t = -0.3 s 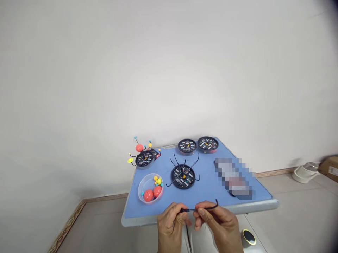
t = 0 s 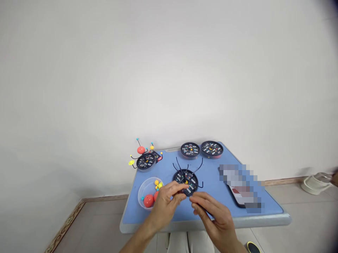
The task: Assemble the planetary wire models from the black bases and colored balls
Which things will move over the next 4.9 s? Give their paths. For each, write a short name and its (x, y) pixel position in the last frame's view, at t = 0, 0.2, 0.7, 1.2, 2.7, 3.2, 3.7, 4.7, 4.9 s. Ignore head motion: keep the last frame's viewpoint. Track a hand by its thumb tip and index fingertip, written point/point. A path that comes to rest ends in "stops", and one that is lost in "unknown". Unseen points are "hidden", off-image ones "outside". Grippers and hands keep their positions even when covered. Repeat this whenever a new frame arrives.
long bent black wire: (199, 209) (193, 201) (193, 189) (191, 189) (185, 191) stops
left hand: (185, 193)/(191, 188) (178, 173)/(184, 169) (182, 171)/(188, 172) (182, 171)/(189, 173) (149, 199)/(151, 198) (146, 194)/(149, 196) (144, 195)/(150, 192) (150, 198)/(156, 199) (150, 189)/(152, 191)
right hand: (196, 206)/(188, 203) (192, 191)/(184, 183) (188, 184)/(185, 177) (187, 183)/(183, 177) unknown

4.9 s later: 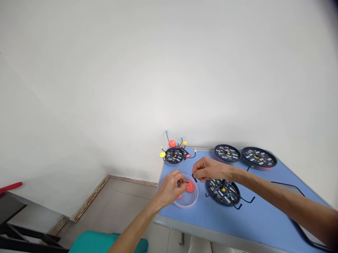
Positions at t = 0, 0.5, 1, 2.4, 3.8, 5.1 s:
short black wire: (194, 178) (198, 183) hidden (237, 226) (244, 225) (253, 241)
small black connector: hidden (194, 183) (186, 182) (224, 211) (228, 224) (235, 235)
left hand: (185, 185)/(186, 188) (198, 188)/(199, 176) (190, 185)/(190, 181) (231, 215)/(231, 215) (232, 229)/(238, 223) (234, 237)/(247, 236)
right hand: (196, 177)/(199, 181) (199, 180)/(206, 186) (184, 178)/(196, 188) (244, 229)/(239, 233) (248, 217)/(246, 220) (265, 240)/(259, 246)

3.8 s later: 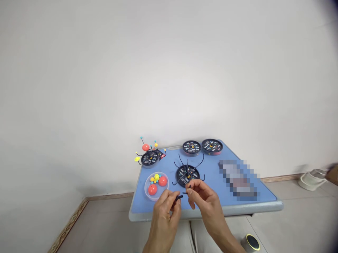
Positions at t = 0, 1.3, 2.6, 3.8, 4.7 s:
short black wire: (185, 193) (185, 199) (189, 163) hidden hidden
small black connector: (179, 197) (178, 200) (185, 164) hidden hidden
left hand: (180, 199)/(186, 195) (177, 203)/(184, 198) (185, 166)/(188, 163) (153, 176)/(157, 179) (152, 187)/(154, 184)
right hand: (186, 187)/(188, 190) (191, 196)/(188, 201) (191, 161)/(191, 163) (184, 164)/(185, 167) (156, 176)/(154, 175)

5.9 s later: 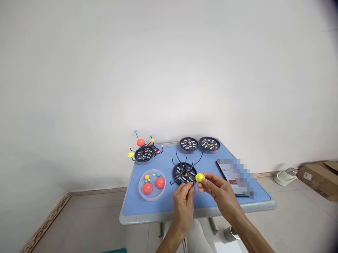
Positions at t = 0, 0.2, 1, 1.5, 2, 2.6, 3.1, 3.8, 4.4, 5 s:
yellow ringed planet ball: (200, 178) (198, 179) (197, 179) (197, 182) (197, 183) (196, 185) (192, 179) stops
medium orange ball: (147, 177) (147, 177) (147, 177) (147, 177) (147, 177) (147, 177) (147, 177) (181, 174) (215, 171) (205, 169)
left hand: (193, 186)/(196, 185) (194, 186)/(199, 185) (195, 186)/(202, 187) (195, 186)/(202, 187) (195, 187)/(201, 188) (194, 188)/(201, 190) (191, 188)/(195, 181) (173, 213)/(181, 209) (206, 184)/(203, 173) (203, 177)/(209, 182)
right hand: (202, 178)/(199, 176) (199, 180)/(198, 177) (198, 182)/(197, 177) (198, 183)/(192, 182) (199, 185)/(196, 187) (197, 186)/(199, 193) (193, 182)/(188, 169) unknown

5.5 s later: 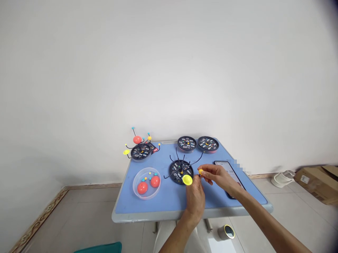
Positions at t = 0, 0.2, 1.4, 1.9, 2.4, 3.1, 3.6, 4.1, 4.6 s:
small teal ball: hidden hidden hidden hidden hidden (165, 166) (164, 170) (166, 171) (165, 176)
left hand: (200, 179)/(206, 184) (199, 179)/(205, 184) (199, 180)/(204, 178) (196, 217)/(201, 205) unknown
right hand: (200, 171)/(199, 173) (200, 171)/(198, 173) (205, 175)/(200, 169) (149, 180)/(146, 184) (143, 176)/(141, 179) (163, 168)/(163, 168) (164, 171)/(163, 171) (168, 174)/(166, 174) (168, 177)/(163, 180)

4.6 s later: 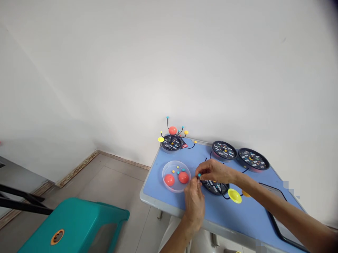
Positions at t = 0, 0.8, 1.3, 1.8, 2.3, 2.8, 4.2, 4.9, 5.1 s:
small orange ball: (174, 171) (174, 171) (174, 171) (174, 171) (174, 171) hidden (212, 155) (210, 156) (209, 157)
left hand: (197, 180)/(203, 182) (197, 183)/(204, 183) (197, 184)/(204, 183) (197, 182)/(204, 183) (197, 181)/(205, 180) (198, 191)/(196, 179) (209, 161)/(210, 165) stops
right hand: (202, 178)/(196, 179) (205, 178)/(203, 185) (203, 178)/(203, 182) (203, 177)/(203, 182) (200, 175)/(203, 181) (174, 172)/(175, 172) (213, 155)/(213, 155) (212, 158)/(210, 159) (212, 158)/(210, 160)

